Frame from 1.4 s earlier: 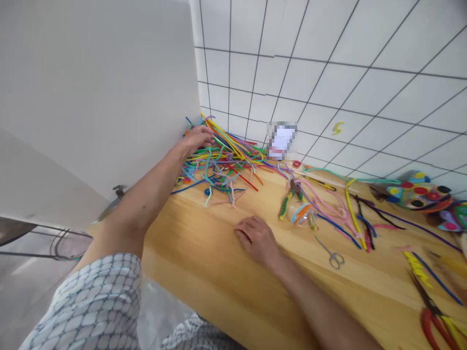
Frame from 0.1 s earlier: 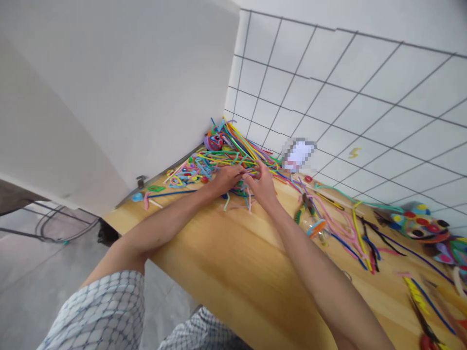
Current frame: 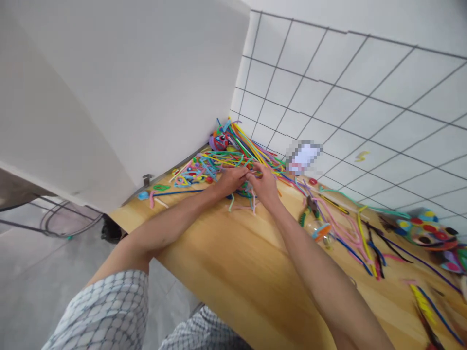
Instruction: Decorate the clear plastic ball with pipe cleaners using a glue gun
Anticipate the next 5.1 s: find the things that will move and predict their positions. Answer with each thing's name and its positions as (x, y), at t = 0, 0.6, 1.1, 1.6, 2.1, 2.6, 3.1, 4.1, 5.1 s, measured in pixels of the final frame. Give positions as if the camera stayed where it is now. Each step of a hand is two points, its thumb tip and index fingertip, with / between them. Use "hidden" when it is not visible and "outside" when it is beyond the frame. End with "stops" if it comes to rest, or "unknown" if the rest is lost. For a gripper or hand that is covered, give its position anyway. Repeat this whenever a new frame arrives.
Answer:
clear plastic ball with orange and blue stripes: (320, 232) (320, 232) (320, 232) (320, 232) (320, 232) (321, 231) (323, 240) (318, 242) (319, 242)
right hand: (247, 174)/(250, 164) (223, 153)/(223, 153) (249, 250)/(245, 243) (236, 263)/(235, 261) (229, 266)/(233, 260) (237, 272)/(237, 275) (334, 253)/(334, 245) (318, 253)/(324, 241) (315, 256)/(330, 243)

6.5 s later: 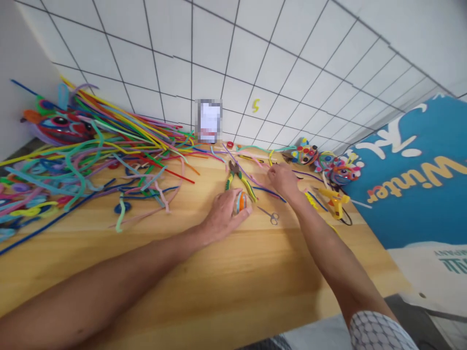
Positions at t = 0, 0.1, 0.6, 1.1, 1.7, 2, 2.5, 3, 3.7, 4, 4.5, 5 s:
clear plastic ball with orange and blue stripes: (239, 201) (241, 202) (241, 202) (242, 202) (242, 203) (240, 203) (241, 216) stops
pink pipe cleaner: (267, 175) (272, 162) (336, 150) (321, 160) (279, 177) (279, 176) (249, 174) (248, 173) (242, 171) (251, 177) (252, 175) (252, 181)
left hand: (249, 209)/(245, 196) (249, 211)/(246, 195) (250, 211)/(247, 193) (249, 211)/(247, 196) (247, 210)/(245, 194) (246, 207)/(242, 190) (237, 172)/(238, 173) (243, 171)/(239, 171) (240, 164)/(235, 171) (250, 185)/(239, 191) (250, 181)/(239, 185) (250, 183)/(242, 189)
right hand: (272, 172)/(269, 174) (275, 164)/(274, 168) (305, 151)/(306, 154) (285, 159)/(289, 162) (274, 169)/(277, 166) (275, 175)/(275, 169) (266, 189)/(254, 183) (266, 184)/(254, 180) (244, 188)/(244, 172) (254, 168)/(250, 175) (249, 171)/(244, 175) (247, 181)/(243, 186)

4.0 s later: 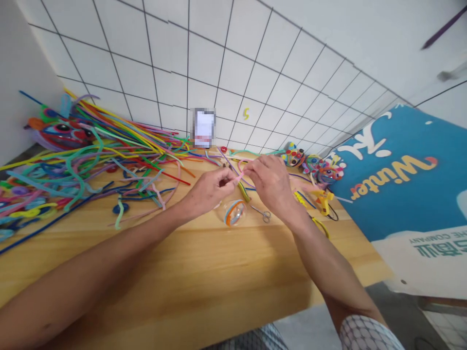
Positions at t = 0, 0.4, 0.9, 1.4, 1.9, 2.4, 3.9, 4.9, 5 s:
pink pipe cleaner: (242, 175) (243, 174) (244, 180) (243, 180) (240, 181) (237, 180) (268, 178) (288, 153) (276, 159)
left hand: (241, 182)/(231, 188) (241, 178)/(232, 183) (241, 180)/(235, 187) (243, 185)/(235, 192) (236, 188)/(221, 197) (230, 186)/(223, 193) (238, 168)/(225, 183) unknown
right hand: (244, 167)/(241, 174) (240, 170)/(236, 175) (239, 180)/(236, 185) (242, 179)/(237, 182) (240, 179)/(234, 184) (239, 177)/(234, 181) (269, 158)/(273, 173) (281, 166)/(282, 178) (277, 164)/(278, 175)

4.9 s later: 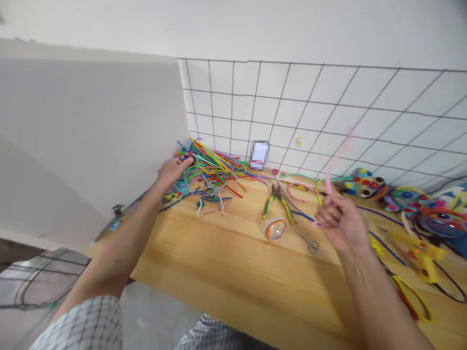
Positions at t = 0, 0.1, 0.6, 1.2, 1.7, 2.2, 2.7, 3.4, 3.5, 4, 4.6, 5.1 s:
pink pipe cleaner: (329, 182) (315, 186) (310, 184) (324, 184) (316, 189) (283, 191) (274, 191) (292, 193) (299, 194) (294, 198) (297, 197) (283, 186)
scissors with red and yellow handles: (403, 291) (403, 291) (403, 291) (403, 291) (403, 291) (403, 291) (403, 291) (403, 291) (403, 291) (403, 291) (381, 266) (306, 220)
right hand: (319, 193)/(322, 205) (315, 191)/(318, 201) (305, 191)/(308, 200) (313, 186)/(311, 195) (306, 189)/(302, 195) (285, 206)/(282, 213) (291, 213)/(288, 219) (309, 202)/(320, 218) (301, 197)/(308, 211) (381, 255)/(376, 251) (374, 266)/(373, 251) (307, 221)/(301, 217)

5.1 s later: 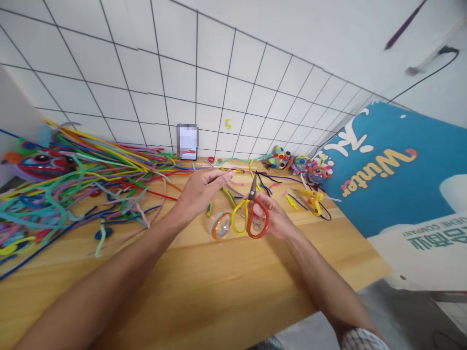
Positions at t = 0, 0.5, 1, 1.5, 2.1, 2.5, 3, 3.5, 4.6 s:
pink pipe cleaner: (223, 176) (201, 189) (198, 203) (196, 205) (223, 177) (235, 182) (240, 171) (263, 174) (259, 170)
scissors with red and yellow handles: (250, 207) (257, 210) (253, 212) (253, 212) (302, 224) (300, 225) stops
left hand: (234, 175)/(232, 185) (230, 184)/(235, 187) (238, 199)/(239, 205) (238, 198)/(240, 203) (225, 179)/(224, 182) (212, 153)/(200, 161) (232, 175)/(221, 175) (241, 202)/(241, 204) (238, 193)/(237, 200)
right hand: (252, 208)/(245, 203) (253, 219)/(243, 209) (242, 218)/(236, 209) (239, 218)/(237, 210) (299, 226)/(290, 214) (271, 238)/(266, 232) (253, 194)/(251, 187) (253, 171)/(255, 181) (236, 180)/(241, 185)

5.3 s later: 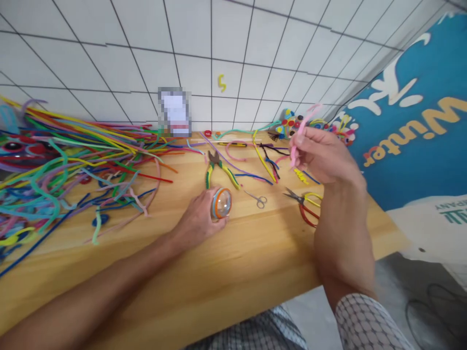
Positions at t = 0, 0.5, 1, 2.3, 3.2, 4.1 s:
clear plastic ball with orange and blue stripes: (221, 203) (219, 186) (219, 185) (216, 181) stops
pink pipe cleaner: (302, 126) (244, 158) stops
yellow glue gun: (328, 173) (328, 173) (329, 159) (257, 174) stops
left hand: (224, 216)/(222, 189) (222, 196)/(220, 173) (223, 195)/(219, 174) (223, 194)/(220, 168) stops
right hand: (279, 135)/(286, 150) (300, 178)/(301, 182) (321, 164)/(325, 166) (251, 180)/(250, 173) stops

